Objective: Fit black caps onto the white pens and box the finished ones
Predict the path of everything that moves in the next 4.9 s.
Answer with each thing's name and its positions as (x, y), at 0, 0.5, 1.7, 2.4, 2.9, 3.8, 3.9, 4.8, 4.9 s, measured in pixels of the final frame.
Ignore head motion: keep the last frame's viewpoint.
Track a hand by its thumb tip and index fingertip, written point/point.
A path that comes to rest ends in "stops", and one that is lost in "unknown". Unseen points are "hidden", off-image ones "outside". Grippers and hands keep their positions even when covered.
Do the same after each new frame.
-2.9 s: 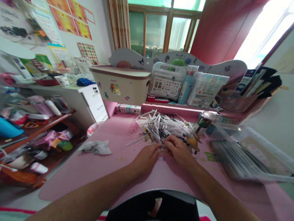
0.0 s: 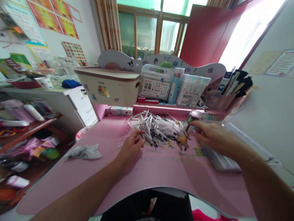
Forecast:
white pen: hidden hidden hidden hidden (136, 133) (146, 141) (146, 141) (148, 139) (148, 139)
left hand: (147, 139)/(145, 133) (144, 136)/(143, 133) (142, 136)/(141, 133) (146, 142)/(146, 131) (141, 133)/(142, 138) (150, 143)/(149, 144) (149, 142)/(148, 143) (139, 135)/(142, 135) (139, 136)/(142, 136)
right hand: (194, 132)/(188, 125) (160, 142)/(160, 143) (151, 144)/(147, 141) (163, 138)/(161, 140) (154, 143)/(156, 143) (157, 141)/(159, 144) (157, 141)/(158, 144) (162, 139)/(160, 140) (160, 139)/(160, 139)

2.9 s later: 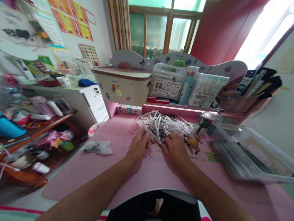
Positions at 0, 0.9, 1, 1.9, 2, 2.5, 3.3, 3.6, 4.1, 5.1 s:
white pen: (147, 132) (155, 141) (155, 141) (157, 139) stops
left hand: (151, 133)/(152, 138) (160, 144)/(158, 144) (159, 143)/(158, 143) (148, 135)/(151, 135) (149, 135)/(152, 135) (149, 134)/(152, 135) (150, 135)/(150, 134) (153, 137)/(151, 136) (153, 137)/(152, 136) (155, 139)/(154, 137)
right hand: (164, 143)/(165, 144) (167, 142)/(168, 145) (166, 142)/(168, 145) (173, 141)/(171, 141) (171, 140)/(171, 140) (167, 146)/(164, 140) (167, 148)/(166, 148) (168, 145)/(169, 143) (167, 143)/(168, 140) (167, 139)/(169, 147)

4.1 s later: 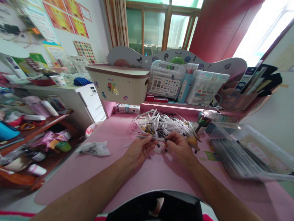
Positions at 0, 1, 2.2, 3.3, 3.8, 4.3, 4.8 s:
white pen: (158, 139) (158, 140) (158, 139) (147, 137) (143, 142) (147, 148) (162, 143)
left hand: (152, 137)/(150, 136) (153, 139)/(153, 137) (154, 139)/(153, 136) (142, 128)/(144, 135) (145, 132)/(150, 138) (153, 140)/(156, 140) (161, 148)/(164, 149)
right hand: (166, 142)/(167, 140) (166, 139)/(168, 147) (166, 141)/(165, 143) (167, 143)/(164, 144) (178, 143)/(174, 144) (171, 147)/(170, 148) (170, 136)/(171, 132)

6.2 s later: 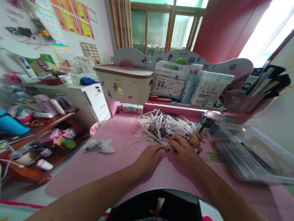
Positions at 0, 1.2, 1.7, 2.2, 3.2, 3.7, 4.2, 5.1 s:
white pen: (166, 147) (261, 136) hidden hidden hidden hidden hidden hidden
white pen: hidden hidden hidden hidden hidden hidden (154, 139) (147, 133)
left hand: (165, 152)/(173, 153) (166, 157)/(169, 156) (166, 157)/(169, 157) (166, 157)/(169, 157) (157, 137)/(157, 138) (154, 139)/(153, 136) (157, 137)/(154, 135) (149, 131)/(150, 133)
right hand: (168, 140)/(170, 145) (274, 142)/(272, 139) unknown

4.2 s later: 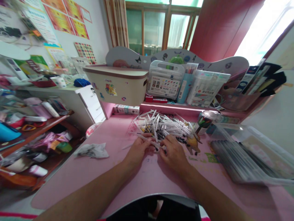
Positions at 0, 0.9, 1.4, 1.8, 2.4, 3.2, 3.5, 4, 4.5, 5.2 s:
white pen: (150, 142) (143, 136) (144, 135) (148, 139) (160, 148) (160, 148) (152, 148) (153, 146) (151, 154) (160, 151)
thin black ink refill: hidden hidden hidden (168, 139) (176, 135) (168, 137) hidden hidden hidden hidden
left hand: (153, 140)/(150, 137) (145, 133)/(146, 135) (147, 135)/(148, 136) (151, 139)/(152, 139) (162, 151)/(164, 146) (161, 150)/(163, 148) (154, 144)/(158, 143) (154, 142)/(158, 137) (158, 147)/(161, 140) (162, 152)/(162, 150)
right hand: (163, 148)/(160, 148) (158, 150)/(158, 152) (163, 147)/(161, 148) (167, 143)/(166, 144) (170, 140)/(172, 137) (168, 146)/(167, 139) (171, 149)/(168, 150) (167, 151)/(165, 153) (168, 142)/(166, 140) (165, 147)/(164, 145)

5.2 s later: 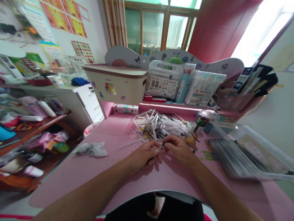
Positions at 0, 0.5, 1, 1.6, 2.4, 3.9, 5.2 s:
white pen: (159, 149) (160, 149) (160, 149) (161, 150) (161, 152) (151, 149) (153, 142)
left hand: (160, 150)/(161, 148) (162, 153)/(162, 152) (162, 153)/(161, 152) (162, 155)/(162, 154) (163, 157)/(163, 156) (151, 139)/(151, 140) (149, 137)/(149, 138)
right hand: (164, 145)/(163, 143) (162, 146)/(162, 148) (163, 147)/(163, 146) (163, 146)/(165, 151) (163, 145)/(165, 155) (167, 145)/(166, 148) (168, 146)/(164, 147)

